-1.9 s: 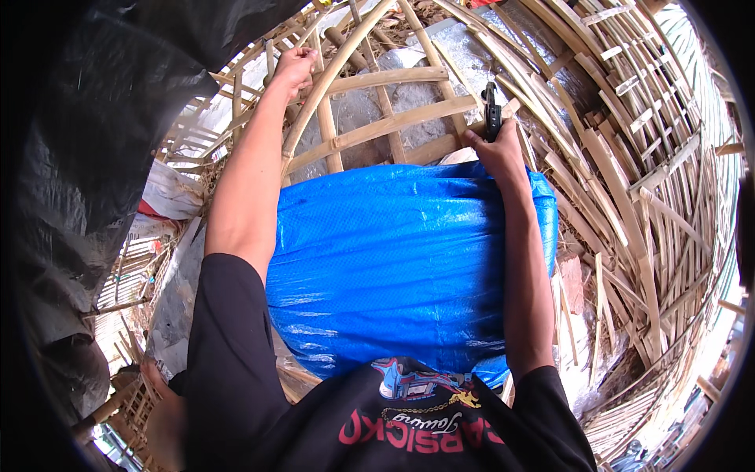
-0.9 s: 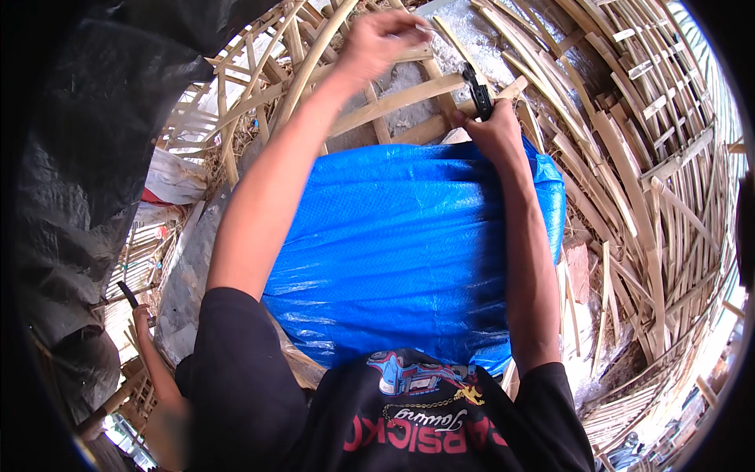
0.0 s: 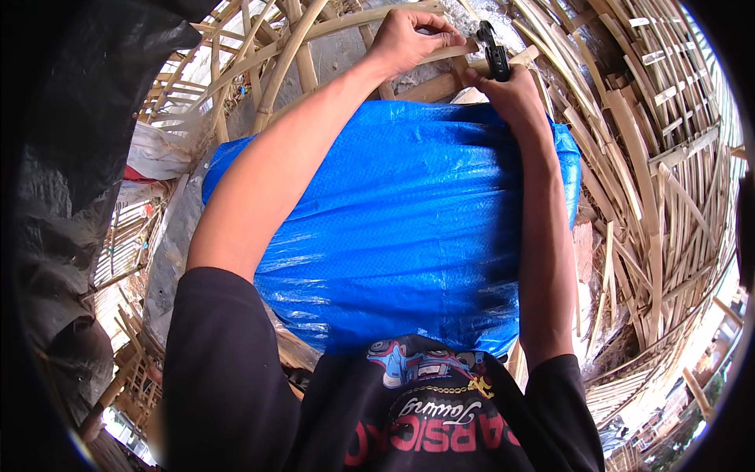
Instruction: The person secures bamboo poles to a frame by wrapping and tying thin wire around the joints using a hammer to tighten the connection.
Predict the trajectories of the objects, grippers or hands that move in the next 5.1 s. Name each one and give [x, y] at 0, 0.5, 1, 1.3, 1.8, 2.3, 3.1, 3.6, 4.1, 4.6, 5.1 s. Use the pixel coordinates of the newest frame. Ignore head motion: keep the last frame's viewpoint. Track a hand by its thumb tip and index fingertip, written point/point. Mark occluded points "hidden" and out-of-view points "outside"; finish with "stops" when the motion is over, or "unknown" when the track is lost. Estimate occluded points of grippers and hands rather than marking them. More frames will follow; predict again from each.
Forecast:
black multi-tool claw hammer: [494, 52] [504, 52] [504, 46] [492, 47] [485, 47] [495, 38] [483, 54] [485, 42] [522, 34] [514, 35] [482, 50]
curved bamboo lattice frame: [321, 38] [323, 40] [311, 53] [312, 55] [311, 62] [310, 61] [313, 68] [310, 66] [316, 64] [317, 67] [310, 57]
left hand: [458, 39]/[459, 37] [465, 43]/[460, 37] [474, 48]/[460, 36] [471, 42]/[460, 39] [473, 43]/[460, 40] [472, 43]/[454, 40] [476, 42]/[458, 39] [474, 44]/[455, 42] [474, 42]/[455, 41] [475, 44]/[459, 44] [478, 48]/[456, 51]
right hand: [467, 76]/[482, 79] [484, 71]/[506, 69] [494, 71]/[511, 57] [489, 64]/[507, 31] [490, 64]/[506, 30] [495, 62]/[513, 28] [486, 69]/[502, 37] [491, 59]/[505, 20] [501, 60]/[512, 25] [493, 62]/[496, 28] [495, 60]/[498, 18]

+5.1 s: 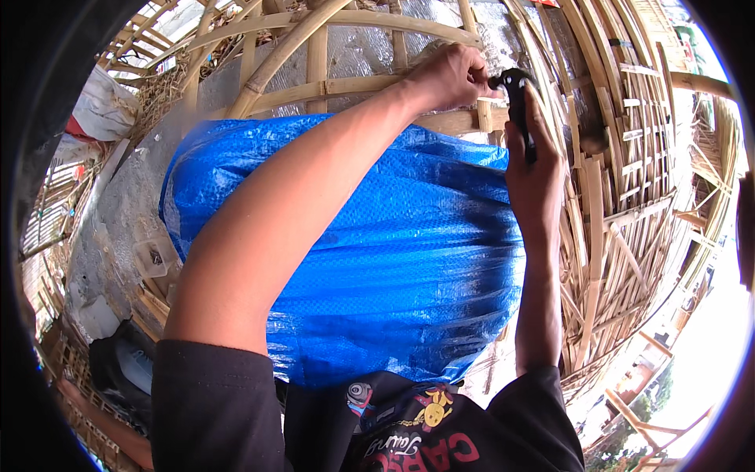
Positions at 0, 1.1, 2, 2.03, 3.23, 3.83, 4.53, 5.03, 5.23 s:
black multi-tool claw hammer: [519, 107] [519, 103] [545, 105] [539, 105] [525, 94] [516, 87] [524, 95] stops
curved bamboo lattice frame: [321, 41] [325, 33] [321, 34] [322, 34] [328, 27] [315, 25] [330, 22] [336, 23] [336, 25]
left hand: [498, 94]/[475, 88] [498, 99]/[473, 91] [494, 97]/[473, 90] [499, 95]/[478, 88] [490, 102]/[486, 75] [429, 71]/[364, 36] [470, 74]/[470, 66] [478, 70]/[474, 62] [487, 80]/[479, 75]
right hand: [528, 121]/[547, 86] [528, 127]/[542, 90] [527, 124]/[540, 85] [531, 123]/[548, 84] [491, 98]/[510, 101] [481, 93]/[502, 96] [489, 97]/[508, 106] [491, 98]/[513, 103] [493, 97]/[514, 104]

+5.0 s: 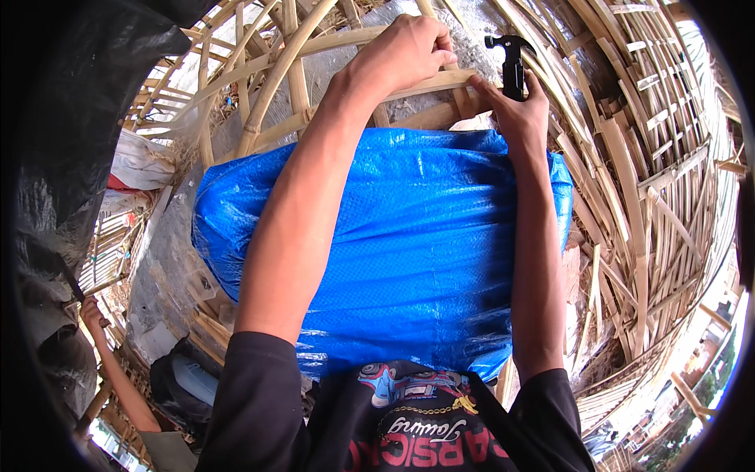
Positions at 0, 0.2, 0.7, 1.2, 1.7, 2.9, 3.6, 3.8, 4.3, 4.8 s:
black multi-tool claw hammer: [513, 67] [514, 67] [514, 68] [514, 67] [516, 67] [516, 69] [526, 72] [509, 93] [495, 85] [491, 85]
curved bamboo lattice frame: [307, 57] [307, 58] [305, 62] [305, 62] [306, 61] [303, 62] [304, 64] [303, 68] stops
left hand: [450, 58]/[446, 51] [462, 65]/[455, 62] [469, 63]/[461, 67] [472, 62]/[463, 64] [472, 64]/[466, 66] [471, 80]/[467, 69] [472, 79]/[460, 66] [471, 79]/[459, 63] [471, 80]/[455, 64] [475, 83]/[455, 65]
right hand: [474, 81]/[504, 81] [474, 80]/[505, 81] [474, 79]/[504, 82] [476, 79]/[504, 83] [476, 78]/[505, 83] [476, 77]/[507, 81] [508, 86]/[530, 61] [499, 112]/[520, 68] [496, 105]/[505, 72] [494, 108]/[498, 69]

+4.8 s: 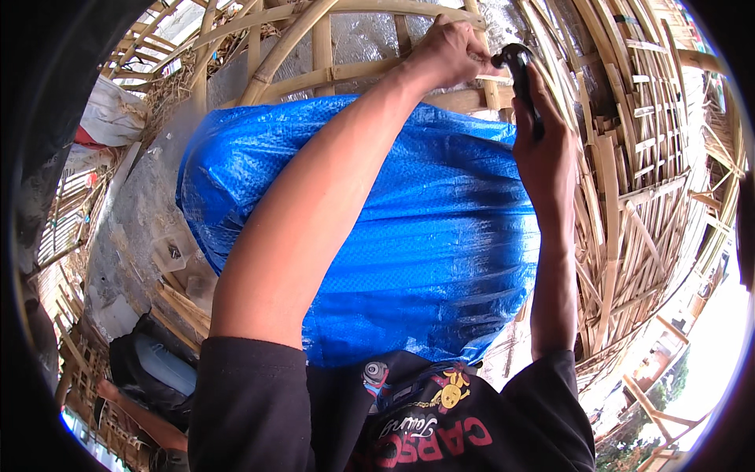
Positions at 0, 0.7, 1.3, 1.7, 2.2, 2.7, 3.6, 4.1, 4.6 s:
black multi-tool claw hammer: [524, 86] [589, 81] [548, 77] [539, 79] [537, 80] [540, 78] [541, 82] [543, 75] [526, 75]
left hand: [499, 79]/[481, 58] [503, 80]/[485, 64] [502, 80]/[486, 64] [500, 80]/[485, 61] [482, 68]/[479, 63] [489, 68]/[490, 61] [497, 76]/[489, 66] [483, 65]/[487, 63] [482, 67]/[479, 59]
right hand: [524, 107]/[533, 74] [569, 96]/[593, 73] [538, 90]/[555, 58] [534, 94]/[544, 55] [532, 95]/[548, 60] [535, 88]/[544, 56] [537, 95]/[548, 62] [541, 92]/[547, 56] [525, 93]/[528, 61]

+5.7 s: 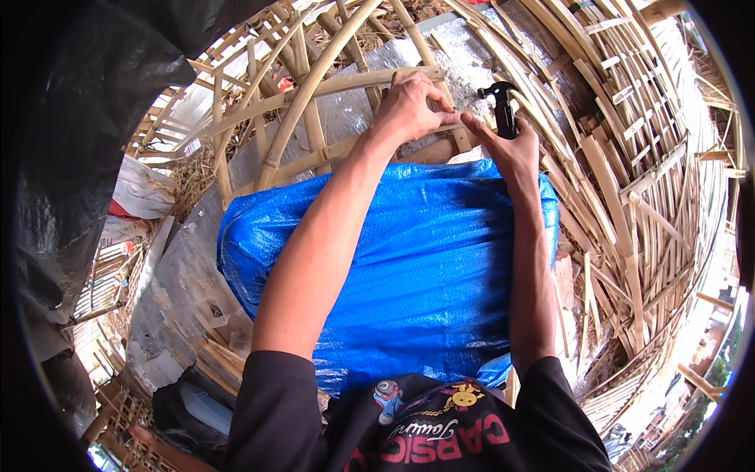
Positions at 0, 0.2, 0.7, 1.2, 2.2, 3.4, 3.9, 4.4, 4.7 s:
black multi-tool claw hammer: [504, 111] [502, 102] [501, 102] [505, 103] [500, 107] [493, 107] [496, 113] [483, 130] [480, 129]
curved bamboo lattice frame: [319, 99] [319, 98] [316, 103] [321, 95] [310, 91] [276, 90] [272, 91] [265, 118] [272, 117]
left hand: [456, 125]/[445, 111] [461, 125]/[451, 111] [453, 120]/[436, 91] [331, 40]/[289, 50] [335, 44]/[291, 74] [297, 109]/[223, 62] [287, 116]/[218, 63] [279, 141]/[225, 106] [272, 133]/[224, 98]
right hand: [465, 121]/[495, 128] [463, 112]/[500, 122] [463, 110]/[494, 121] [467, 111]/[497, 124] [457, 124]/[491, 119] [452, 131]/[485, 121] [450, 136]/[490, 123] [435, 157]/[472, 144] [434, 154]/[469, 145]

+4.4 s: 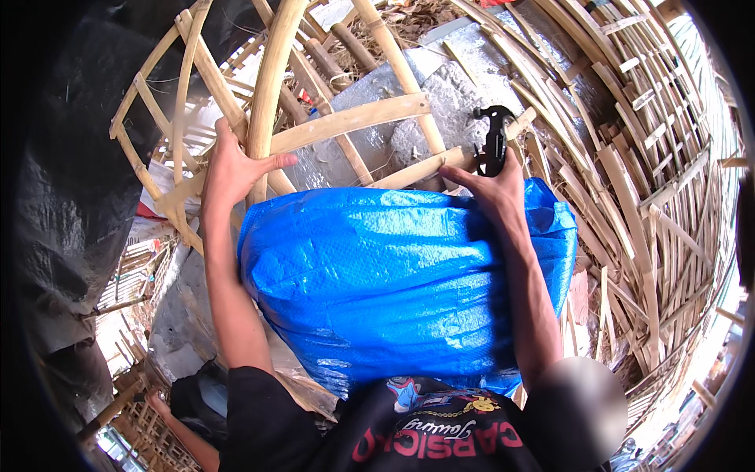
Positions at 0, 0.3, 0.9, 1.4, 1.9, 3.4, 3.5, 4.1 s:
black multi-tool claw hammer: [494, 142] [491, 141] [491, 145] [492, 140] [487, 129] [466, 128] [465, 128] [462, 120]
curved bamboo lattice frame: [277, 137] [285, 135] [312, 135] [325, 135] [329, 137] [364, 161] [363, 163] [379, 185]
left hand: [293, 157]/[241, 124] [287, 149]/[241, 115] [317, 157]/[268, 126] [428, 174]/[441, 102] [424, 155]/[434, 106] [427, 145]/[422, 130] [425, 145]/[419, 131] [428, 158]/[406, 148]
right hand: [445, 171]/[485, 156] [445, 168]/[482, 156] [442, 167]/[483, 160] [444, 165]/[482, 154] [448, 157]/[474, 144] [452, 147]/[466, 141] [450, 146]/[465, 142] [447, 132]/[462, 135]

